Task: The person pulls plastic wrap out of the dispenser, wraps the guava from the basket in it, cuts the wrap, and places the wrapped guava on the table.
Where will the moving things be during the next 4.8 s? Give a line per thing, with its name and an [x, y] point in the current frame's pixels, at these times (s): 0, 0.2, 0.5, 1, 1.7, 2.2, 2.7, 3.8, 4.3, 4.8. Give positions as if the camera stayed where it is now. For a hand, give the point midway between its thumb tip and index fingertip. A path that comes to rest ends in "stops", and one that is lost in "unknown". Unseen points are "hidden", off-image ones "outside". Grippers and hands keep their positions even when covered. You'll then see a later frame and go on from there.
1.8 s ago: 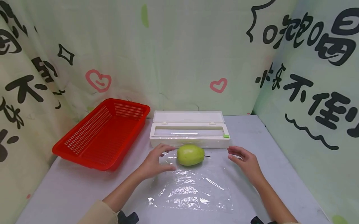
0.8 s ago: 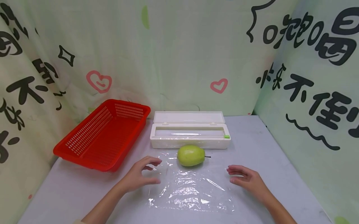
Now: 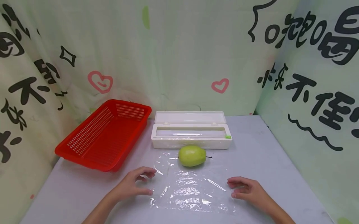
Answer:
clear plastic wrap sheet: [192, 184] [192, 184] [192, 184] [192, 182] [192, 179] [191, 174] [191, 170] [191, 166] [191, 162] [191, 158]
left hand: [160, 180] [160, 185] [160, 194] [159, 199] [158, 195] [158, 183] [159, 174] [162, 161] [162, 156] [162, 150]
right hand: [234, 185] [234, 189] [233, 197] [232, 201] [232, 196] [233, 186] [232, 178] [229, 166] [229, 161] [230, 154]

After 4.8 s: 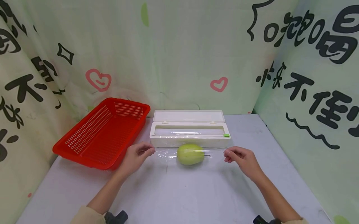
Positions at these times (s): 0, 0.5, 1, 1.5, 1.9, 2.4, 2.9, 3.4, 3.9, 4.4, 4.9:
left hand: [161, 149] [161, 143] [162, 142] [163, 141] [164, 141] [165, 140] [163, 139] stops
right hand: [228, 152] [228, 146] [227, 143] [226, 141] [226, 143] [226, 143] [227, 144] [230, 144] [230, 143] [228, 138] [228, 140]

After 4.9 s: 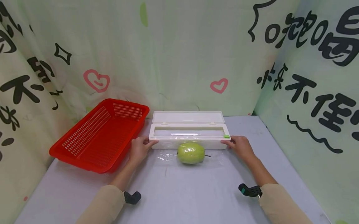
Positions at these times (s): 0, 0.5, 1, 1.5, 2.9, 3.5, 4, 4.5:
left hand: [161, 142] [161, 141] [159, 139] [170, 145] [190, 153] [190, 152] [189, 149] [191, 147]
right hand: [228, 142] [228, 141] [230, 140] [228, 139] [200, 154] [199, 153] [200, 149] [201, 145]

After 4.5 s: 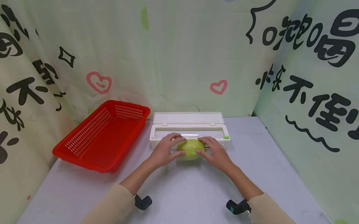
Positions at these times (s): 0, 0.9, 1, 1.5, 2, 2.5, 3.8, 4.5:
green guava: [191, 149] [192, 147] [192, 146] [192, 143] [191, 139] [193, 137] [192, 135] [191, 133]
clear plastic wrap sheet: [191, 149] [192, 147] [192, 146] [192, 143] [192, 140] [192, 137] [192, 135] [191, 133]
left hand: [191, 146] [192, 148] [192, 147] [192, 142] [192, 139] [192, 140] [192, 135] [189, 133]
right hand: [201, 145] [203, 139] [203, 138] [198, 144] [198, 140] [198, 134] stops

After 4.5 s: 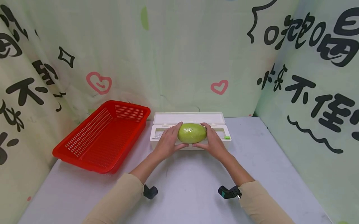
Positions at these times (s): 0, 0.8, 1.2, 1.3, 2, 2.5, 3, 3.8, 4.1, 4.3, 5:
green guava: [192, 133] [192, 131] [192, 130] [192, 129] [191, 126] [191, 123] [192, 120] [192, 117] [192, 116] [192, 115] [192, 113]
clear plastic wrap sheet: [192, 133] [192, 131] [192, 130] [192, 129] [191, 126] [191, 123] [192, 120] [192, 117] [192, 116] [192, 115] [192, 113]
left hand: [190, 133] [188, 132] [188, 131] [188, 130] [188, 127] [187, 124] [188, 121] [188, 118] [188, 117] stops
right hand: [201, 134] [202, 133] [202, 131] [202, 130] [202, 127] [202, 124] [202, 121] [202, 118] [203, 117] [203, 116] [204, 114]

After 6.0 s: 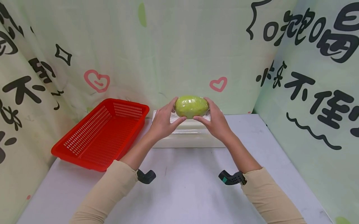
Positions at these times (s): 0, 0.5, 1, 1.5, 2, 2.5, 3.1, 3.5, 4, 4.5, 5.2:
green guava: [192, 106] [192, 105] [192, 103] [192, 102] [193, 104] [192, 107] [191, 113] [190, 116] stops
clear plastic wrap sheet: [192, 106] [192, 105] [192, 103] [192, 102] [193, 104] [192, 107] [191, 113] [190, 116] stops
left hand: [187, 109] [187, 107] [187, 105] [187, 104] [188, 105] [187, 108] [187, 114] [186, 115] [187, 114] [189, 117] [190, 120]
right hand: [203, 109] [203, 107] [204, 105] [204, 104] [204, 105] [203, 111] [201, 116] stops

